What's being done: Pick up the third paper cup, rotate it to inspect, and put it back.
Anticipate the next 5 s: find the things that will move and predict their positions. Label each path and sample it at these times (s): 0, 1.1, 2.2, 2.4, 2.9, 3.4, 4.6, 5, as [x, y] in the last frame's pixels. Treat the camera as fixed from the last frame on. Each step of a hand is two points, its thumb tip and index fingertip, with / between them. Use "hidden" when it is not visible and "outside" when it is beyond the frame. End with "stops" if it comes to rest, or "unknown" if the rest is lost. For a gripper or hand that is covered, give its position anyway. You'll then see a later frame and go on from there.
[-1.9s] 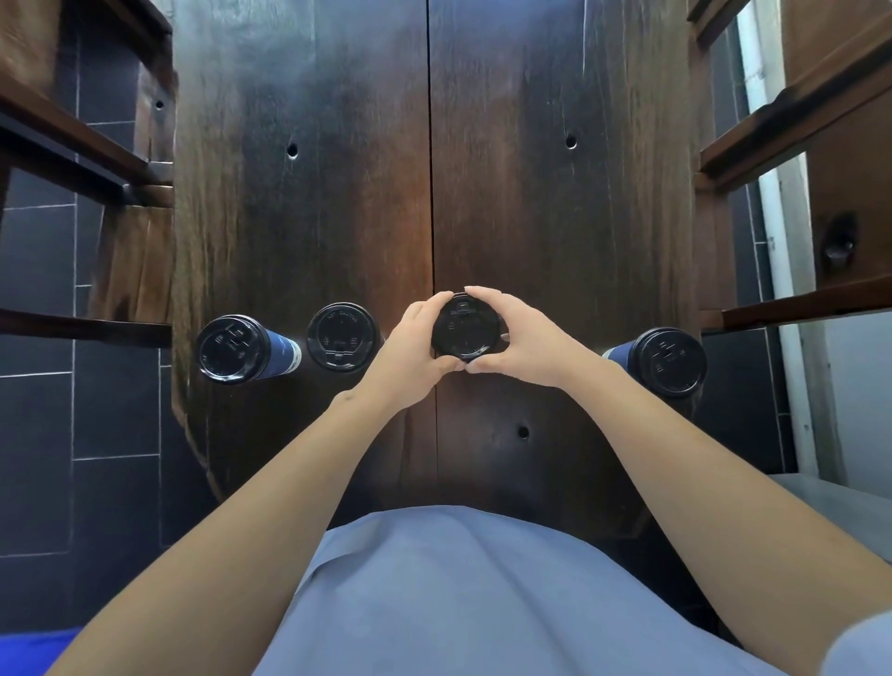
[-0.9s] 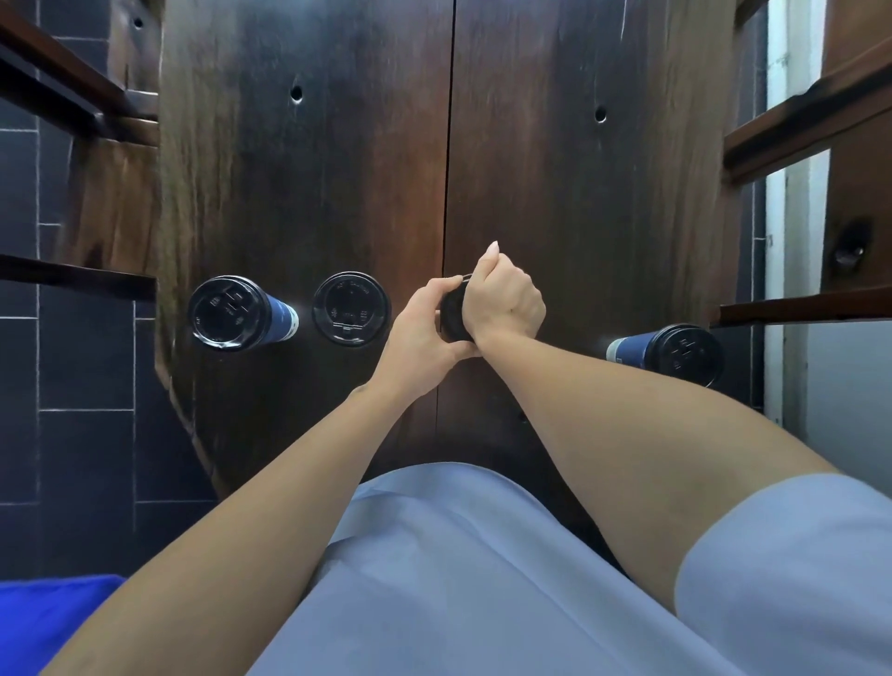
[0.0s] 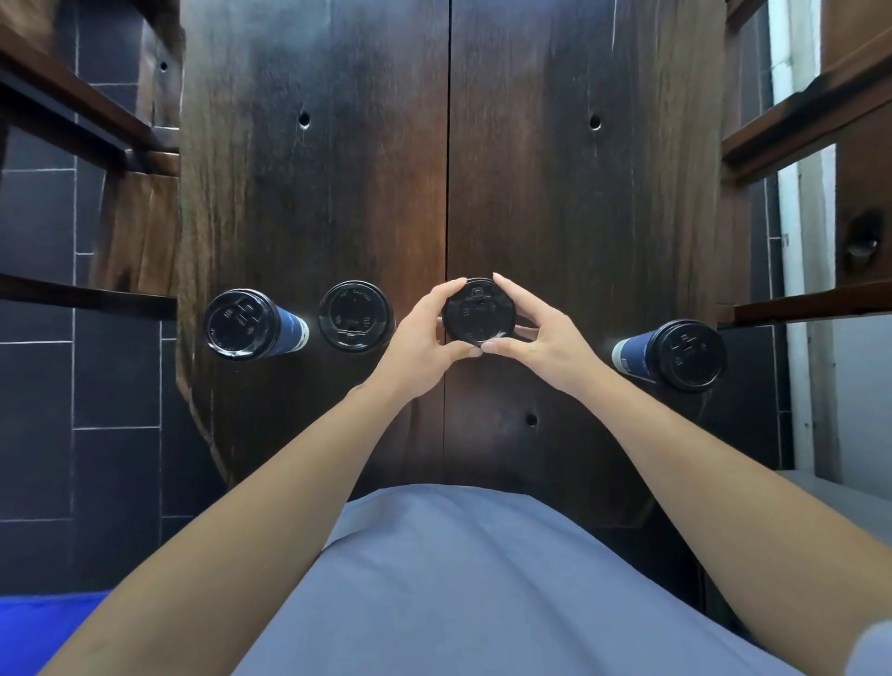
blue paper cup with black lid: [478, 312] [505, 346] [532, 383] [530, 378] [526, 378] [522, 385] [524, 398] [540, 388]
left hand: [477, 350]/[463, 285] [466, 389]/[476, 300] [465, 425]/[459, 316] [458, 428]/[450, 315] [459, 411]/[447, 314] [458, 430]/[447, 317] [461, 435]/[452, 330] [475, 436]/[463, 317]
right hand: [483, 343]/[494, 279] [522, 373]/[528, 295] [608, 412]/[606, 319] [608, 400]/[599, 330] [598, 419]/[597, 333] [586, 428]/[589, 348] [587, 435]/[589, 352] [611, 426]/[616, 338]

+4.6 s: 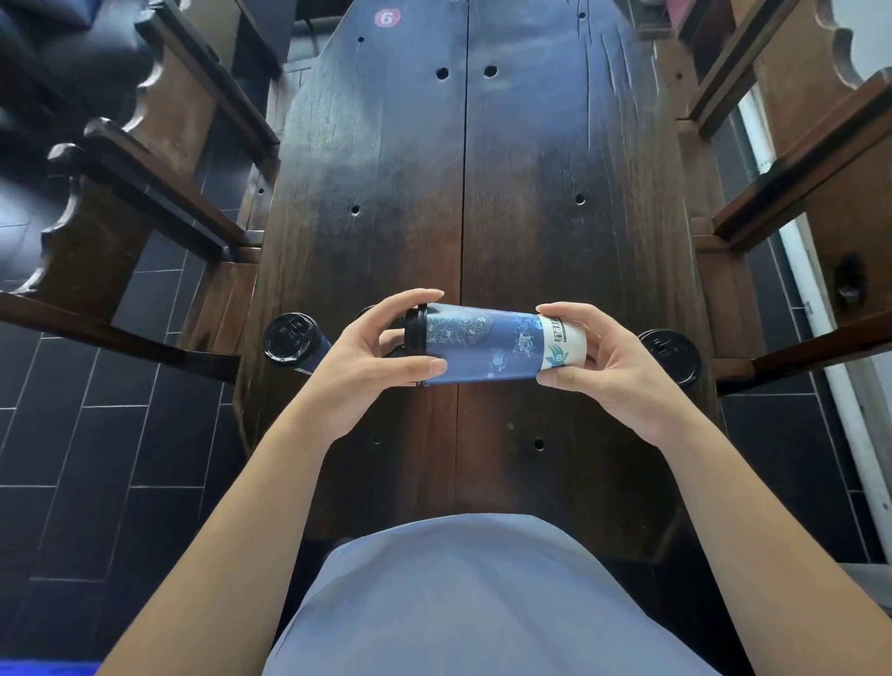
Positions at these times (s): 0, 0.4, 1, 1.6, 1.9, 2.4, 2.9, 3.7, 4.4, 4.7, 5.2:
blue paper cup with black lid: [491, 344] [502, 334] [491, 312] [448, 314] [470, 317] [504, 306] [499, 301] [495, 321] [494, 323] [488, 334] [499, 312]
left hand: [439, 362]/[437, 295] [449, 362]/[444, 285] [433, 347]/[431, 266] [372, 356]/[376, 260] [397, 356]/[398, 264] [436, 342]/[427, 247] [443, 248]/[442, 198] [473, 255]/[485, 232] [479, 270]/[480, 231] [490, 292]/[483, 248] [493, 319]/[479, 266]
right hand: [545, 376]/[542, 314] [559, 362]/[560, 299] [555, 343]/[555, 270] [507, 356]/[520, 269] [533, 347]/[536, 271] [568, 323]/[560, 276] [517, 377]/[519, 334] [486, 402]/[485, 346] [519, 247]/[514, 224] [512, 274]/[511, 248] [504, 314]/[510, 263]

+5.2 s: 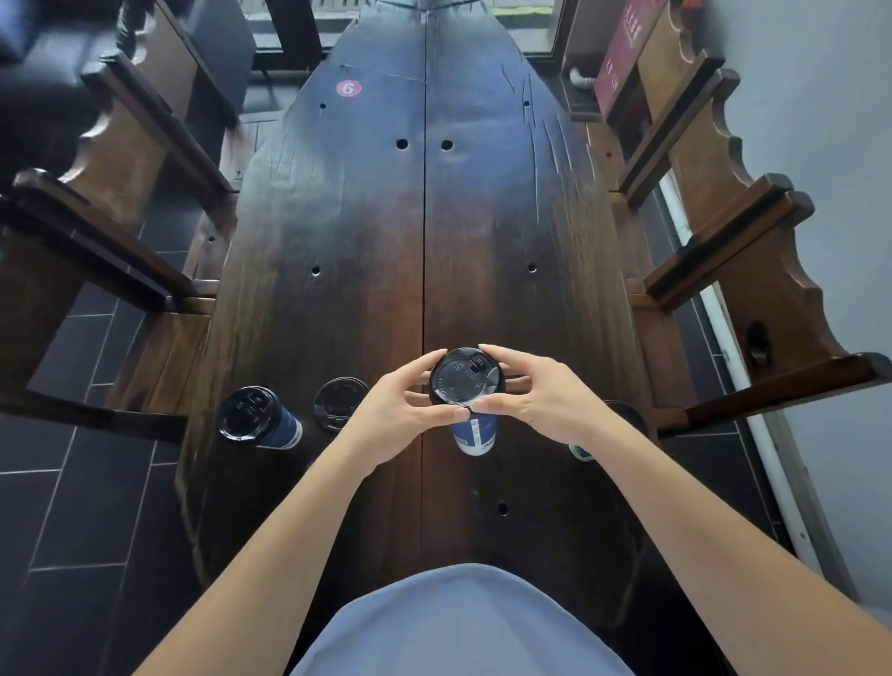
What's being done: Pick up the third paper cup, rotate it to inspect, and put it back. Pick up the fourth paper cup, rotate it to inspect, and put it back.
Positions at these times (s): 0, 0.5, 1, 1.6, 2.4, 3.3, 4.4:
blue paper cup with black lid: [468, 394] [456, 388] [447, 401] [440, 398] [431, 398] stops
blue paper cup with black lid: [613, 428] [613, 428] [613, 428] [613, 428] [602, 432] [539, 405] [507, 393]
left hand: [464, 404]/[448, 349] [458, 418]/[446, 361] [449, 425]/[433, 376] [436, 420]/[423, 375] [561, 422]/[557, 365] [545, 424]/[534, 374] [517, 411]/[501, 367]
right hand: [474, 399]/[477, 346] [467, 412]/[470, 361] [455, 423]/[459, 371] [446, 420]/[449, 371] [589, 430]/[601, 393] [546, 432]/[549, 370] [524, 342]/[521, 370]

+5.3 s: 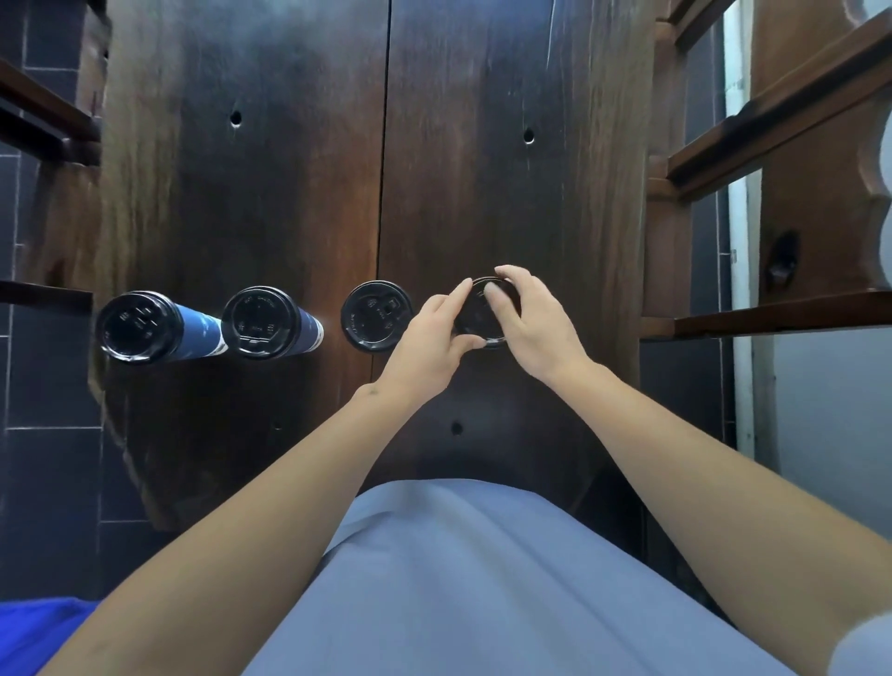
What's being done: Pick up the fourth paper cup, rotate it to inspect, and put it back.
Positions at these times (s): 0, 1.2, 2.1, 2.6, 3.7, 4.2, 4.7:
blue paper cup with black lid: [486, 309] [499, 380] [491, 439] [509, 450] [406, 512] [537, 472] [650, 446]
left hand: [474, 338]/[464, 279] [469, 424]/[497, 334] [406, 503]/[412, 366] [399, 506]/[400, 334] [268, 558]/[292, 385] [422, 553]/[418, 384] [564, 546]/[530, 364]
right hand: [492, 290]/[497, 276] [505, 424]/[516, 324] [549, 500]/[571, 400] [588, 511]/[630, 420] [482, 599]/[537, 473] [599, 524]/[628, 408] [718, 497]/[736, 380]

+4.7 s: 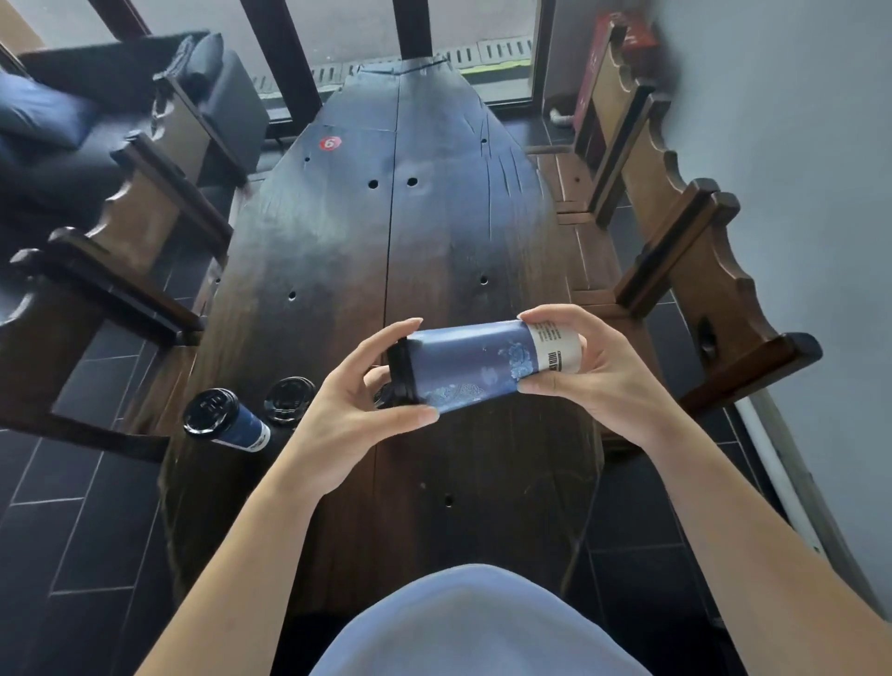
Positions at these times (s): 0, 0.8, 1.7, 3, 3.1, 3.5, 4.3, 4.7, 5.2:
blue paper cup with black lid: [482, 362] [434, 357] [434, 373] [446, 393] [448, 391] [445, 384] [446, 358] [458, 379] [455, 389]
left hand: [431, 409]/[414, 329] [369, 409]/[367, 313] [371, 393]/[369, 311] [423, 350]/[426, 308] [423, 349]/[426, 309] [432, 354]/[430, 305] [447, 364]/[436, 311] [458, 407]/[444, 351] [455, 411]/[446, 364]
right hand: [524, 384]/[521, 323] [459, 389]/[482, 315] [473, 410]/[486, 341] [422, 460]/[439, 380] [423, 460]/[440, 380] [453, 377]/[471, 313] [444, 357]/[450, 307] [461, 402]/[464, 351] [462, 412]/[467, 365]

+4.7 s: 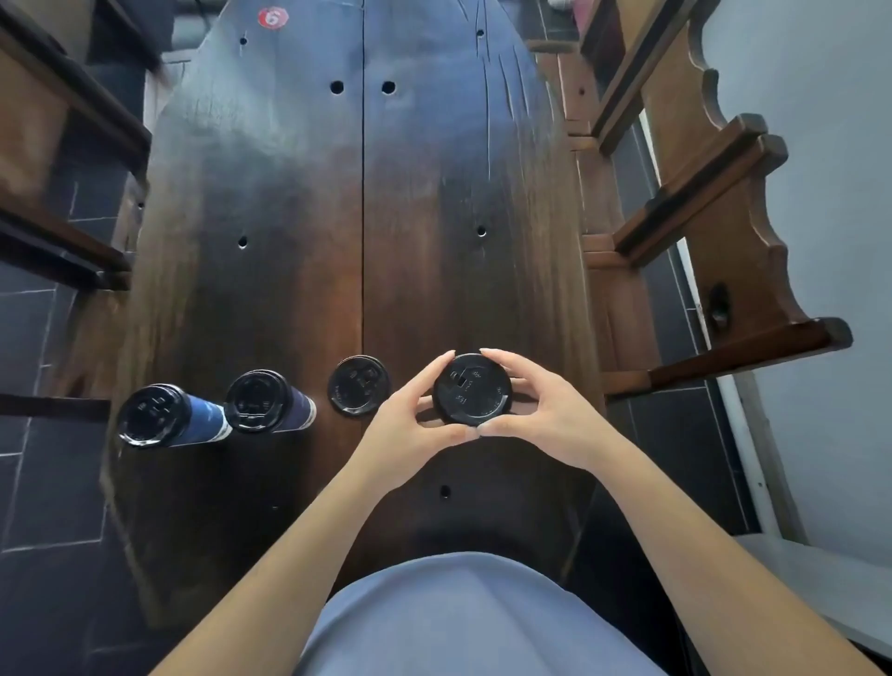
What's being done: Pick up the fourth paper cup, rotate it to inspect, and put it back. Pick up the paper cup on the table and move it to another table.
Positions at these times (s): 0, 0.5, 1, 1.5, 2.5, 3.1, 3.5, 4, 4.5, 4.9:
blue paper cup with black lid: [471, 389] [460, 386] [458, 378] stops
blue paper cup with black lid: [171, 417] [171, 417] [171, 417] [171, 417] [171, 417] [171, 417] [171, 417] [167, 413] [186, 382] [204, 369]
blue paper cup with black lid: [268, 403] [268, 403] [268, 403] [268, 403] [268, 403] [268, 403] [268, 403] [265, 400] [267, 373] [273, 356]
left hand: [475, 429]/[455, 354] [462, 417]/[451, 360] [456, 409]/[442, 355] [450, 406]/[439, 352] [438, 420]/[418, 373] [251, 500]/[234, 457] [119, 512]/[95, 462] [144, 457]/[150, 408] [167, 413]/[168, 365] [197, 398]/[182, 349]
right hand: [478, 424]/[480, 355] [469, 417]/[475, 357] [464, 409]/[470, 350] [464, 406]/[469, 348] [469, 422]/[484, 365] [356, 499]/[358, 447] [259, 502]/[273, 455] [262, 444]/[256, 403] [263, 402]/[256, 359] [267, 383]/[272, 332]

